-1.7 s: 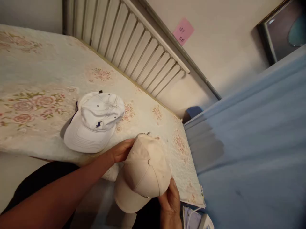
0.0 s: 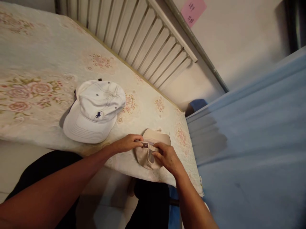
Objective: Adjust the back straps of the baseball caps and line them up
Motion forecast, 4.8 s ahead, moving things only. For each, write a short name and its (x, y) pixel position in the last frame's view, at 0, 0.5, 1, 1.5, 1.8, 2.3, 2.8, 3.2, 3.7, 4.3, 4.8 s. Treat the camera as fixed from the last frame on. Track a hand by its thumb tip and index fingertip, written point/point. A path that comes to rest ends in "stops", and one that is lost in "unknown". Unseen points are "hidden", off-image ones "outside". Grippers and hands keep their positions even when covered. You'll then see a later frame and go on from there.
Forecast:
right hand: (153, 153)/(152, 148) (146, 148)/(144, 145) (147, 150)/(145, 145) (146, 150)/(143, 143) (146, 149)/(144, 146) (145, 149)/(143, 146) (146, 149)/(145, 147) (149, 150)/(147, 140) (164, 145)/(164, 138) (165, 147)/(165, 147) (161, 147)/(162, 147)

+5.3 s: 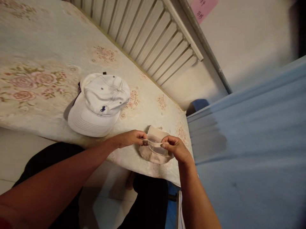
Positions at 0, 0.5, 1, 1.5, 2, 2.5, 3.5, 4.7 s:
right hand: (161, 145)/(163, 145) (158, 143)/(160, 146) (158, 142)/(160, 146) (156, 145)/(154, 142) (166, 135)/(166, 134) (159, 139)/(158, 140) (153, 142)/(154, 145) (152, 142)/(152, 145)

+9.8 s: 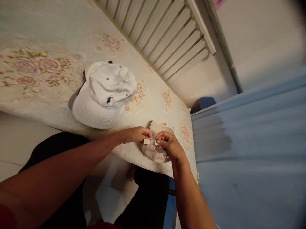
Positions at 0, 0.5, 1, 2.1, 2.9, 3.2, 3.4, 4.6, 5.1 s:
beige baseball cap: (157, 142) (157, 142) (158, 142) (159, 142) (160, 142) (161, 143) (162, 144) (191, 167) (178, 166)
left hand: (152, 141)/(151, 142) (152, 141)/(150, 142) (153, 141)/(149, 141) (154, 136)/(150, 140) (151, 142)/(150, 142) (151, 146)/(149, 146) (152, 150)/(149, 151) (199, 152)/(193, 143) (183, 148)/(175, 143)
right hand: (157, 141)/(157, 140) (155, 141)/(156, 139) (154, 140)/(155, 140) (152, 143)/(153, 140) (179, 150)/(180, 148) (163, 168)/(164, 166) (157, 170)/(155, 165) (187, 166)/(188, 153) (186, 155)/(181, 148)

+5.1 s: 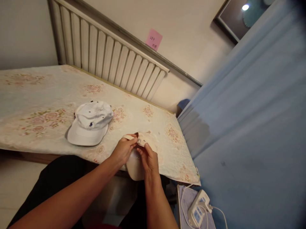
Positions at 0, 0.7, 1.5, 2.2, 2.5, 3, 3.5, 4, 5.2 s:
beige baseball cap: (142, 153) (142, 145) (136, 147) stops
left hand: (139, 138)/(136, 137) (132, 145)/(134, 145) (125, 150)/(123, 150) (127, 152)/(125, 149) (126, 147)/(123, 150) (125, 150)/(122, 151) (126, 150)/(122, 151) (124, 148)/(121, 151) (121, 150)/(123, 152)
right hand: (146, 143)/(144, 140) (138, 139)/(142, 142) (127, 147)/(130, 146) (126, 147)/(128, 146) (128, 146)/(131, 147) (128, 147)/(130, 147) (127, 147)/(129, 148) (126, 147)/(129, 147) (127, 146)/(126, 151)

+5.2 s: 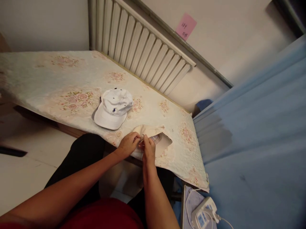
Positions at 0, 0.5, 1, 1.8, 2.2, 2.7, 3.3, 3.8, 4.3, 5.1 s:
beige baseball cap: (152, 140) (150, 138) (151, 132) (159, 131) (163, 127) (166, 126) (167, 129) (164, 128) stops
left hand: (139, 139)/(140, 141) (140, 146)/(136, 134) (141, 132)/(138, 121) (148, 129)/(159, 131) (150, 118)/(155, 115) (157, 123)/(160, 121) (153, 123)/(159, 124) (151, 124)/(156, 124) (151, 125)/(156, 124) (154, 128)/(158, 126)
right hand: (144, 136)/(143, 141) (153, 128)/(153, 130) (164, 123)/(164, 126) (173, 128)/(173, 129) (176, 134)/(178, 132) (182, 136)/(182, 131) (182, 140)/(181, 133) (176, 140)/(176, 133) stops

